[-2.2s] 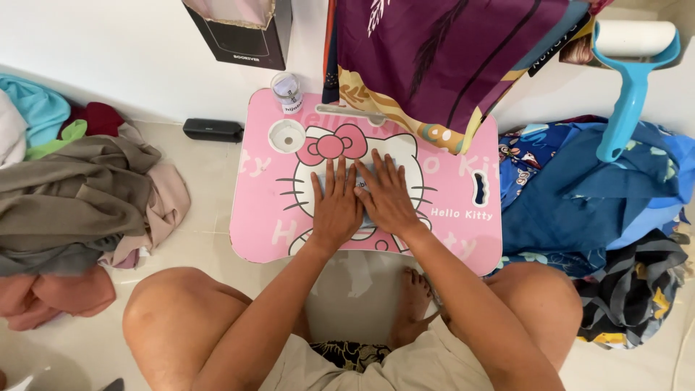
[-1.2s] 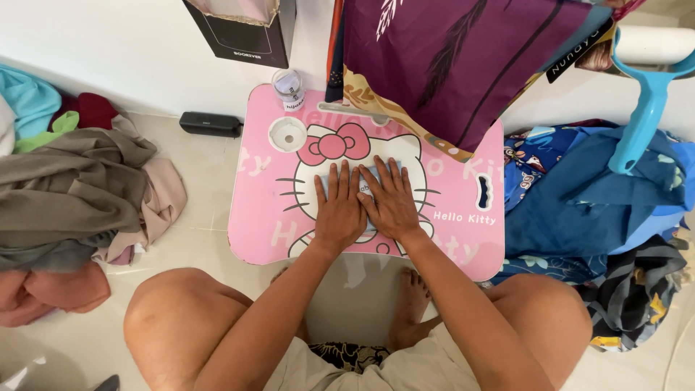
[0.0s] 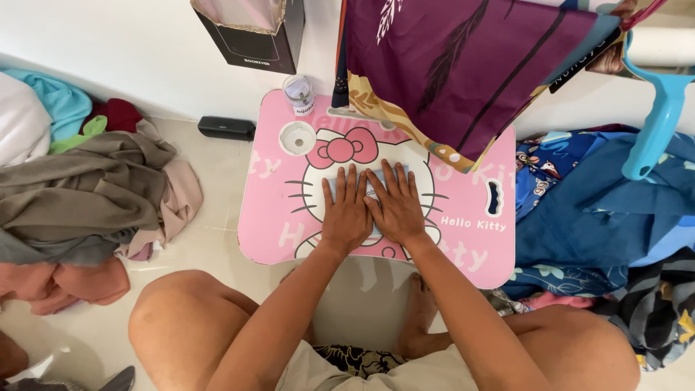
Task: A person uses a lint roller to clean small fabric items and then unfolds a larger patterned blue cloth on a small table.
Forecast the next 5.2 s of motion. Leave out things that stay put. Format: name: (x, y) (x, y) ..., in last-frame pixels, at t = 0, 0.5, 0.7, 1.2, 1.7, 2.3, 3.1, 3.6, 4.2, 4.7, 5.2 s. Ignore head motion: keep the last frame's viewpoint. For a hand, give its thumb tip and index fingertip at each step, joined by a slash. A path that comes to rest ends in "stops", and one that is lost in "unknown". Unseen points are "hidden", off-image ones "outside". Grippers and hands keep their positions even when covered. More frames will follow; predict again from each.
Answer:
light blue folded scarf in plastic packet: (371, 200) (371, 203) (370, 203) (370, 203) (368, 203) (371, 203) (373, 214) (381, 216) (400, 225) (426, 290) outside
left hand: (368, 203)/(363, 173) (367, 204)/(363, 173) (368, 204)/(363, 173) (369, 203)/(363, 173) (373, 202)/(363, 173) (372, 202)/(363, 174) (370, 204)/(366, 174) (391, 213)/(373, 177) (400, 210)/(376, 176) (414, 203)/(388, 160) (464, 222)/(442, 217)
right hand: (366, 198)/(369, 170) (366, 198)/(368, 171) (365, 198)/(368, 172) (365, 199)/(370, 170) (364, 200)/(370, 170) (365, 199)/(370, 169) (365, 199)/(373, 168) (396, 184)/(413, 181) (403, 190)/(423, 175) (409, 216)/(416, 197) (461, 240)/(469, 208)

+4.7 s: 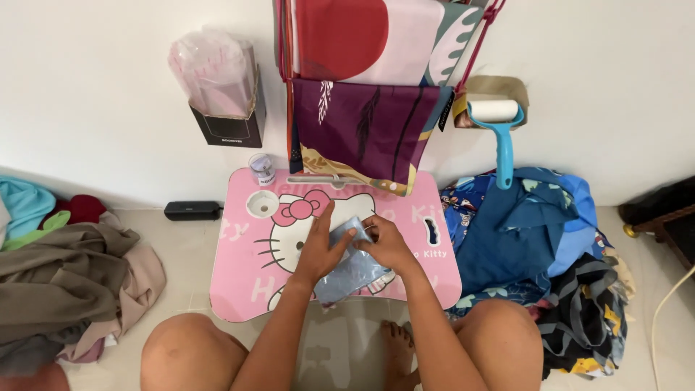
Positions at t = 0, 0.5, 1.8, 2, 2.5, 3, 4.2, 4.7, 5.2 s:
light blue folded scarf in plastic packet: (350, 264) (394, 277) outside outside outside outside outside stops
dark teal floral cloth: (513, 234) (513, 234) (513, 234) (513, 234) (513, 234) (513, 234) (497, 250) (529, 258) (650, 362)
left hand: (356, 234)/(333, 205) (388, 237)/(373, 236) outside/(674, 381) outside/(670, 380) outside/(656, 383) outside outside outside/(687, 389) (640, 362)/(645, 326)
right hand: (355, 246)/(360, 232) (387, 248)/(389, 225) outside outside outside outside (526, 275)/(535, 274) (560, 294)/(555, 293) outside/(688, 351)

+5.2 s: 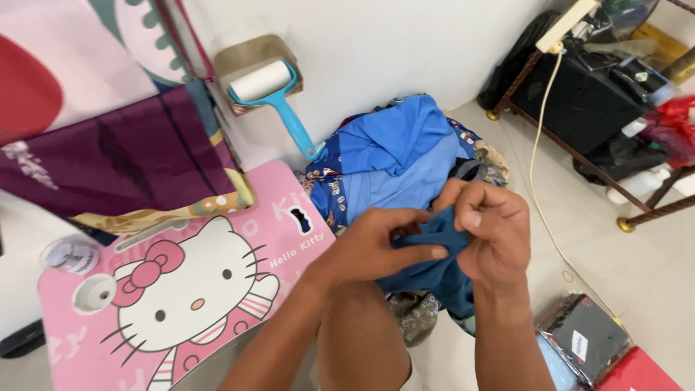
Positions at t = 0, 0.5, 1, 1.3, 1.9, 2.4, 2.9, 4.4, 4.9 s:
dark teal floral cloth: (432, 261) hidden outside (9, 369) (79, 337) (128, 341) (123, 342) (122, 329) (102, 348)
left hand: (438, 260)/(436, 224) outside (52, 299)/(56, 334) (131, 303)/(97, 263) (79, 285)/(77, 264) (156, 274)/(176, 278) (148, 251)/(173, 243) (133, 261)/(151, 259) (165, 283)/(156, 274)
right hand: (466, 221)/(468, 229) outside/(181, 387) (125, 298)/(121, 276) (141, 269)/(142, 264) (193, 240)/(196, 236) (184, 287)/(174, 258) (163, 268)/(166, 261) (192, 194)/(201, 192) (189, 247)/(187, 236)

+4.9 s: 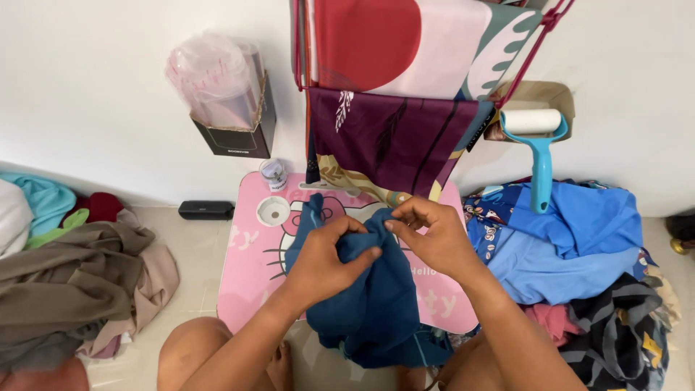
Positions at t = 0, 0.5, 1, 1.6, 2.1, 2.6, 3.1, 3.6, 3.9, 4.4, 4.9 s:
dark teal floral cloth: (369, 291) (375, 287) (369, 286) (363, 290) (358, 281) (358, 282) (364, 281) (368, 289) (369, 283) (368, 282) (379, 284)
left hand: (376, 250)/(368, 238) (341, 237)/(353, 220) (328, 231)/(312, 241) (311, 244)/(288, 258) (304, 221)/(293, 236) (295, 201)/(297, 228) (349, 230)/(334, 230) (375, 232)/(368, 225) (358, 204)/(353, 215) (348, 207)/(339, 213) (333, 276)/(339, 268)
right hand: (388, 226)/(391, 217) (413, 222)/(425, 241) (405, 247)/(412, 244) (401, 226)/(403, 222) (406, 202)/(401, 194) (415, 211)/(410, 203) (395, 232)/(395, 207) (390, 221)/(395, 231) (400, 217)/(410, 228) (401, 217)/(412, 218) (432, 222)/(439, 215)

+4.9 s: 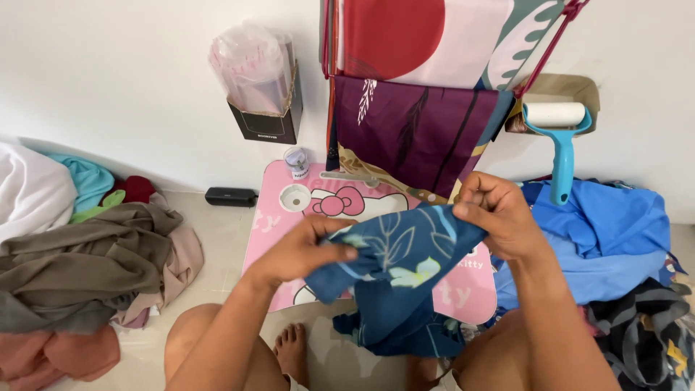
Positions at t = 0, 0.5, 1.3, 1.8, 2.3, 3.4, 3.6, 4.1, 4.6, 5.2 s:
dark teal floral cloth: (396, 272) (395, 264) (396, 266) (401, 227) (390, 289) (425, 250) (403, 270) (388, 285) (443, 270) (447, 261)
left hand: (353, 260)/(358, 254) (331, 221)/(337, 208) (377, 254)/(356, 257) (295, 181)/(300, 178) (399, 244)/(387, 226) (339, 289)/(326, 286) (360, 286)/(361, 289) (375, 288)/(369, 296) (359, 339)/(363, 312) (321, 242)/(310, 243)
right hand: (452, 215)/(459, 208) (475, 204)/(471, 195) (442, 212)/(446, 196) (529, 181)/(530, 163) (388, 241)/(385, 200) (611, 161)/(605, 167) (491, 207)/(485, 190) (422, 237)/(430, 231) (594, 203)/(583, 205) outside/(670, 158)

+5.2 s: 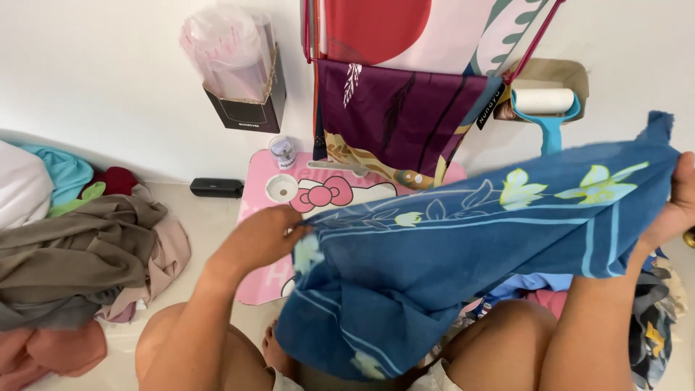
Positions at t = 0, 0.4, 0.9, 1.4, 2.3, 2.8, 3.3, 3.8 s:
dark teal floral cloth: (434, 250) (389, 268) (362, 278) (380, 246) (370, 273) (368, 275) (369, 278) (367, 281)
left hand: (308, 231)/(297, 232) (327, 230)/(302, 234) (350, 241)/(349, 222) (309, 236)/(319, 234) (359, 187)/(347, 221) (361, 189)/(362, 212) (370, 220)/(351, 166) (345, 191)/(348, 196)
right hand: (684, 165)/(653, 149) (513, 179)/(518, 172) (397, 222)/(403, 220) (468, 168)/(474, 172) (404, 195)/(402, 181) (389, 197)/(389, 191) (405, 185)/(392, 207) (393, 192)/(381, 204)

